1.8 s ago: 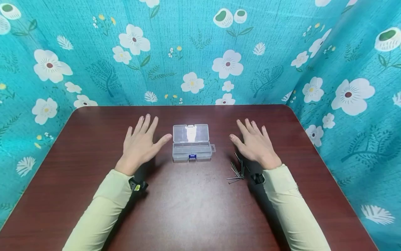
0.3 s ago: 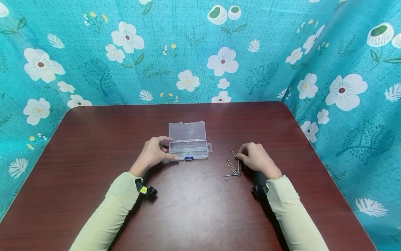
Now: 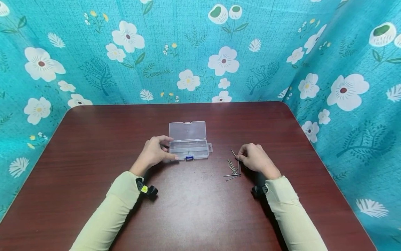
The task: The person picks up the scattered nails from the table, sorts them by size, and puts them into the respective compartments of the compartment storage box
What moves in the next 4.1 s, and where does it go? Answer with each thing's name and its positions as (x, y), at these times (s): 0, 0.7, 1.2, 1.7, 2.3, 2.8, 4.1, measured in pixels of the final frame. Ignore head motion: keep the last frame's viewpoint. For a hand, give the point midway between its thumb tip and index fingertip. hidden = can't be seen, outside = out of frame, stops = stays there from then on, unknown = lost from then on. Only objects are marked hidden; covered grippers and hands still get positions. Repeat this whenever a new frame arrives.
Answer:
long steel nail: (238, 166) (240, 163) (238, 161) (235, 155) (226, 151) (215, 147) (192, 143)
right hand: (242, 158) (247, 153) (247, 154) (246, 151) (236, 149) (224, 146) (201, 144)

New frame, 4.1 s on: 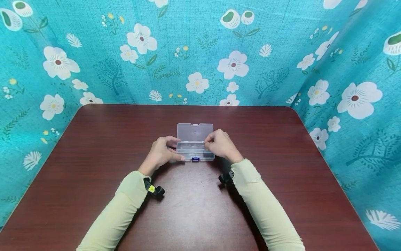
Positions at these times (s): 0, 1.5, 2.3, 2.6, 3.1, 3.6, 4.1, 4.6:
long steel nail: (238, 179) (238, 179) (238, 179) (238, 179) (238, 179) (238, 178) (237, 174) (228, 164)
right hand: (209, 145) (227, 152) (243, 160) (249, 164) (250, 179) (249, 180) (248, 176) (239, 166)

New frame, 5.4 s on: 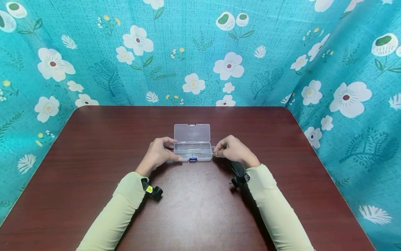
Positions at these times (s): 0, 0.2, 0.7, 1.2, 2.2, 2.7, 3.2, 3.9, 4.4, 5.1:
long steel nail: (207, 153) (204, 149) (195, 144) stops
steel nail: (235, 181) (235, 181) (235, 181) (235, 181) (235, 181) (235, 181) (235, 181) (235, 182) (230, 174) (219, 162)
right hand: (219, 154) (214, 151) (206, 147) (203, 146) (217, 153) (228, 166) (238, 178) (242, 183) (237, 176) (227, 162)

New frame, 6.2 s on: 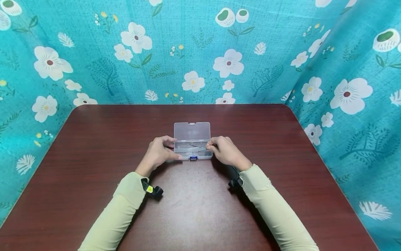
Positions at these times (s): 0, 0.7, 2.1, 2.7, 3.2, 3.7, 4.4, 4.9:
steel nail: (239, 155) (239, 155) (239, 155) (239, 155) (237, 155) (234, 148) (225, 146) (214, 146)
right hand: (210, 148) (207, 149) (235, 151) (243, 157) (245, 157) (240, 150) (230, 147) (222, 148)

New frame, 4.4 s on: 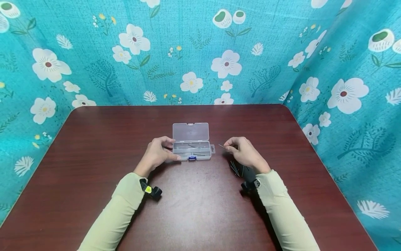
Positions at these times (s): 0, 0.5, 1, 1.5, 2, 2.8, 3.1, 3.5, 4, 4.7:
steel nail: (223, 146) (212, 146) (199, 147) (197, 152) stops
right hand: (228, 147) (220, 148) (207, 148) (204, 150) (206, 148) (223, 154) (230, 157) (236, 160) (240, 160) (242, 157)

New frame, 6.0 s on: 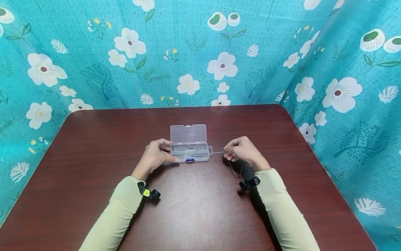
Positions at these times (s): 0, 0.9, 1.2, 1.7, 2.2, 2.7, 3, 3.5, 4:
steel nail: (219, 153) (204, 151) (201, 151) (198, 154) stops
right hand: (228, 151) (213, 151) (209, 151) (207, 152) (206, 152) (215, 153) (222, 156) (231, 163) (235, 162)

